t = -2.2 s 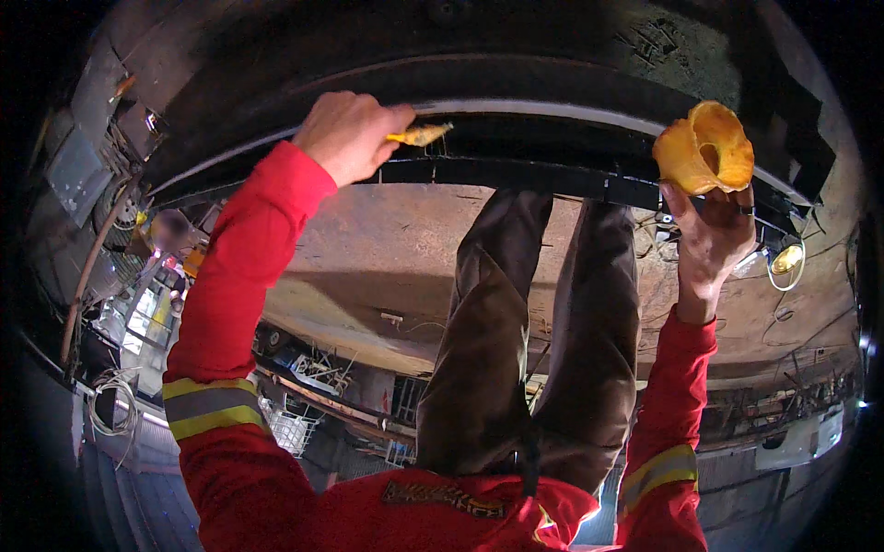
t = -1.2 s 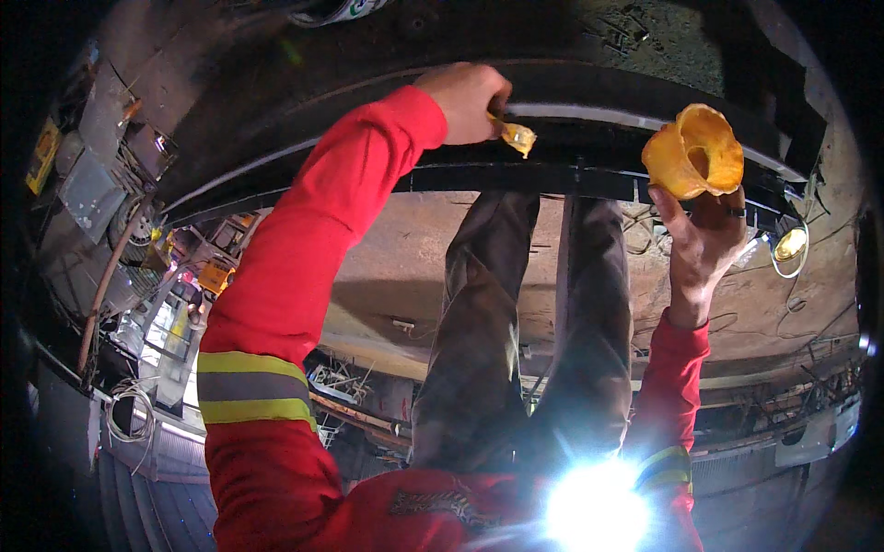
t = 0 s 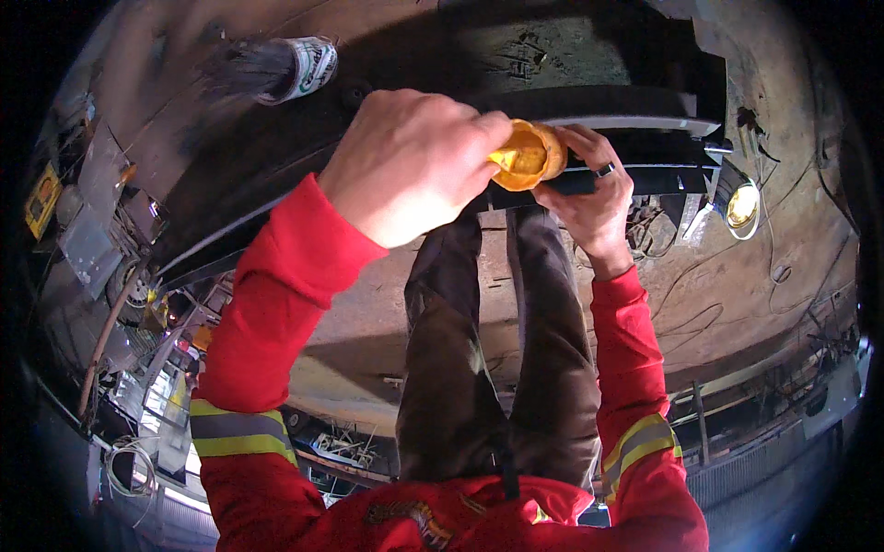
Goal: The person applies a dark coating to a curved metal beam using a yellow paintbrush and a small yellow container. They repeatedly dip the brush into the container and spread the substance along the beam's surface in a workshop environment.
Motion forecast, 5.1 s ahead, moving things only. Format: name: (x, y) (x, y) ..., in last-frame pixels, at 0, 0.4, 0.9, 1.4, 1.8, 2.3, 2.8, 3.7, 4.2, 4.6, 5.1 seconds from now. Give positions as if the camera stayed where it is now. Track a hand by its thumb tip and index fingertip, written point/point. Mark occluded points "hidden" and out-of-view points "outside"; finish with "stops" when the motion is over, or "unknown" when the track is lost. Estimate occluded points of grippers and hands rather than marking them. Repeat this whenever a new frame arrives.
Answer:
yellow paintbrush: (500, 157) (438, 178) (371, 173) (403, 206) (395, 210) (249, 252) (430, 184) (478, 175) (477, 159) (461, 153) (484, 174)
small yellow container: (528, 155) (519, 157) (499, 150) (481, 175) (497, 142) (542, 116) (610, 141) (637, 150) (625, 155) stops
left hand: (481, 160)/(479, 141) (403, 197)/(396, 182) (338, 213)/(321, 192) (391, 218)/(382, 203) (358, 243)/(340, 225) (219, 308)/(205, 286) (407, 198)/(406, 180) (450, 175)/(460, 170) (452, 164)/(464, 156) (449, 161)/(445, 152) (471, 177)/(461, 170)
right hand: (532, 182)/(557, 129) (523, 192)/(550, 141) (505, 185)/(533, 131) (497, 203)/(519, 146) (497, 184)/(541, 131) (520, 162)/(567, 120) (576, 175)/(624, 143) (608, 177)/(647, 149) (600, 186)/(638, 155) stops

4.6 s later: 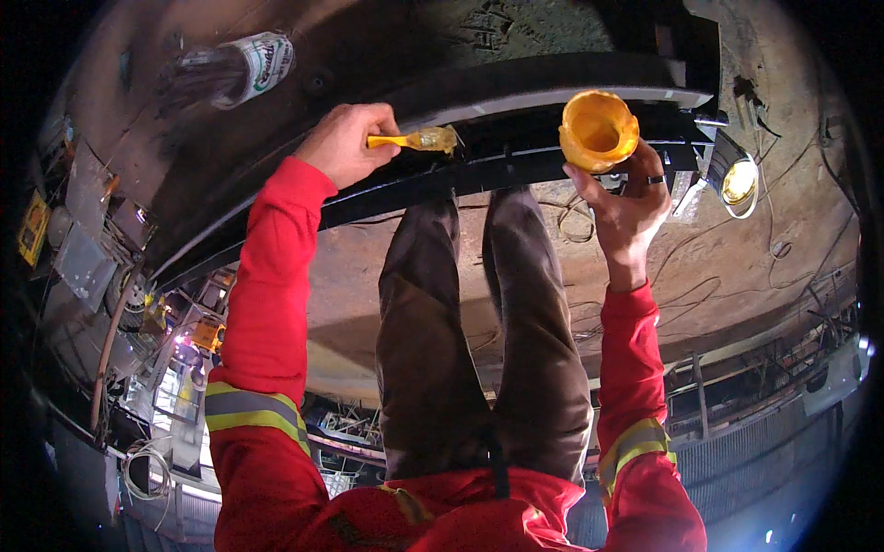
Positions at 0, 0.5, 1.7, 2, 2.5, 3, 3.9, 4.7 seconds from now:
yellow paintbrush: (412, 141) (442, 160) (389, 186) (396, 155) (386, 145) (373, 176) (295, 186) (278, 195)
small yellow container: (598, 131) (597, 134) (561, 132) (550, 128) (556, 130) (547, 127) (486, 124) (449, 132)
left hand: (399, 152)/(393, 142) (428, 164)/(418, 157) (373, 189)/(365, 176) (382, 163)/(377, 147) (362, 152)/(358, 141) (357, 187)/(345, 177) (281, 195)/(283, 184) (270, 203)/(269, 191)
right hand: (570, 169)/(616, 131) (567, 170)/(613, 132) (533, 174)/(576, 131) (523, 171)/(567, 125) (528, 171)/(572, 125) (520, 169)/(560, 118) (462, 166)/(503, 116) (430, 178)/(469, 129)

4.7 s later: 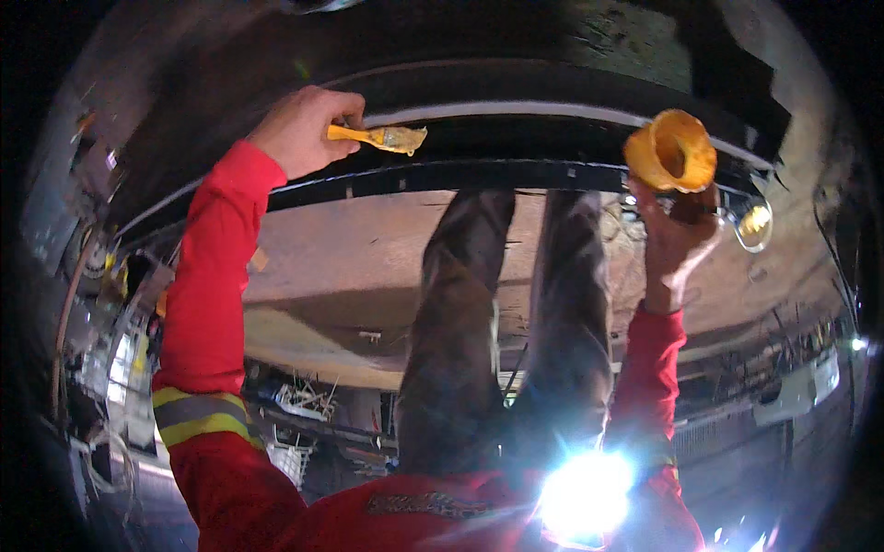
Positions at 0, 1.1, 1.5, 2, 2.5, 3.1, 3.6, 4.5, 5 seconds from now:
yellow paintbrush: (376, 137) (481, 179) (564, 178) (574, 165) (662, 286) (668, 250) (656, 209) (687, 213) (658, 176)
small yellow container: (670, 153) (706, 286) (701, 268) (689, 213) (672, 213) (672, 212) (679, 209) (701, 198) (717, 206)
left hand: (360, 145)/(363, 129) (460, 201)/(455, 195) (540, 192)/(548, 191) (547, 186)/(551, 183) (639, 296)/(654, 303) (656, 250)/(665, 252) (637, 219)/(638, 207) (648, 227)/(655, 220) (636, 186)/(637, 178)
right hand: (637, 185)/(684, 158) (681, 295)/(710, 282) (680, 277)/(711, 269) (669, 216)/(698, 217) (662, 216)/(691, 216) (661, 215)/(690, 219) (664, 214)/(693, 216) (680, 204)/(707, 205) (697, 208)/(720, 210)

